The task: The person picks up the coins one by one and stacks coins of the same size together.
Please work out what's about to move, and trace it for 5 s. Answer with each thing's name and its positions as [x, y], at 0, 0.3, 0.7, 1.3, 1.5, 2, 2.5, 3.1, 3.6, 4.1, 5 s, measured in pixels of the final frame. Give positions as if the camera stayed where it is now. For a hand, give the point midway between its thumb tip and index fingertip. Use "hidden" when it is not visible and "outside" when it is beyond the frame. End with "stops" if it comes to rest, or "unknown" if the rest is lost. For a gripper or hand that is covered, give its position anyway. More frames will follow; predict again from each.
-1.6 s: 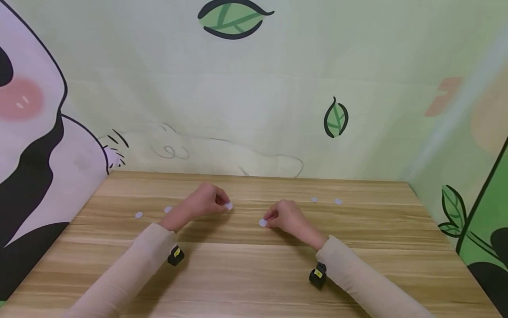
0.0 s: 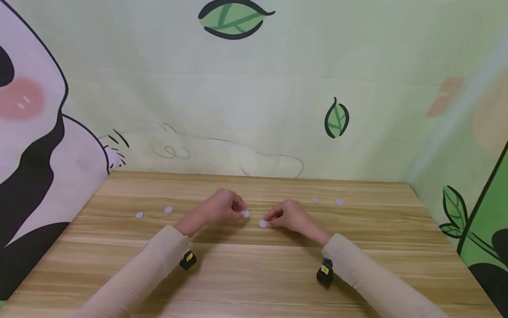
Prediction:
large silver coin: [245, 214] [250, 216] [256, 217] [258, 220] [260, 221] stops
left hand: [243, 211] [247, 212] [252, 213] [255, 216] [256, 218] stops

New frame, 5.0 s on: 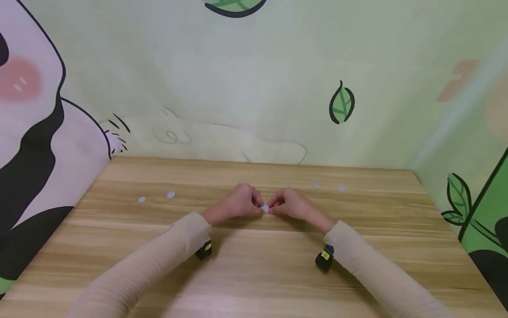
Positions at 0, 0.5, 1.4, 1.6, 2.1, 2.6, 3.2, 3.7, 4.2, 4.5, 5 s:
right hand: [265, 205] [284, 190] [323, 184] [326, 184] [329, 184] [332, 184] [332, 185] [332, 186] [332, 186] stops

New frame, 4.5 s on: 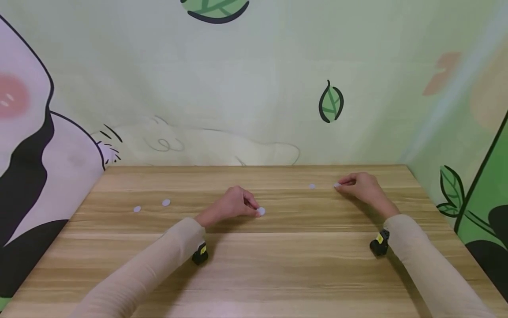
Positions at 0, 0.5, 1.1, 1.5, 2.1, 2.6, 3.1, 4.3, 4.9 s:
medium silver coin: [337, 185] [338, 185] [331, 191] [330, 191] [328, 192] [329, 191] [334, 188] [328, 185] [324, 186]
right hand: [328, 183] [329, 182] [323, 187] [322, 188] [319, 189] [320, 189] [324, 187] [319, 182] [316, 184]

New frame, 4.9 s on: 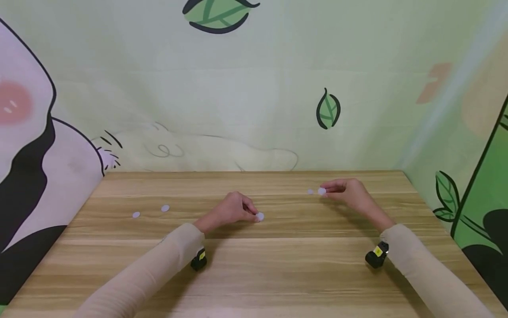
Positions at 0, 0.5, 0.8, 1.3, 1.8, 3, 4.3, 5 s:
medium silver coin: [322, 191] [320, 193] [320, 194] [317, 195] [314, 196] [309, 201] [301, 205] [286, 212]
right hand: [315, 189] [313, 191] [313, 191] [310, 193] [307, 193] [303, 197] [295, 202] [279, 208]

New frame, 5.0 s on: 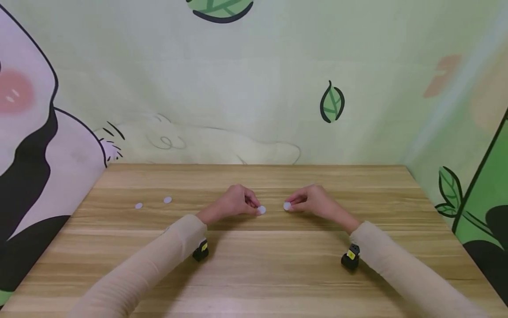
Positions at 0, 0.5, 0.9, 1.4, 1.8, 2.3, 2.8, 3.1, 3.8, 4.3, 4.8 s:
medium silver coin: [287, 206] [279, 209] stops
left hand: [257, 207] [257, 207] [257, 207] [257, 207] [257, 207] [257, 207] [257, 207] [257, 207] [257, 207] [248, 199] [226, 191]

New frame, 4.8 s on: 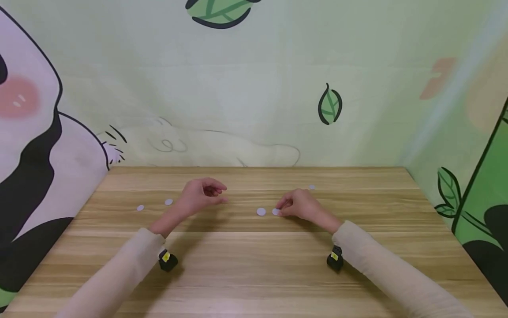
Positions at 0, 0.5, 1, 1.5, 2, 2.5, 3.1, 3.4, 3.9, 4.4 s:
left hand: [226, 192] [206, 186] [185, 184] [171, 188] [172, 193] [175, 198] stops

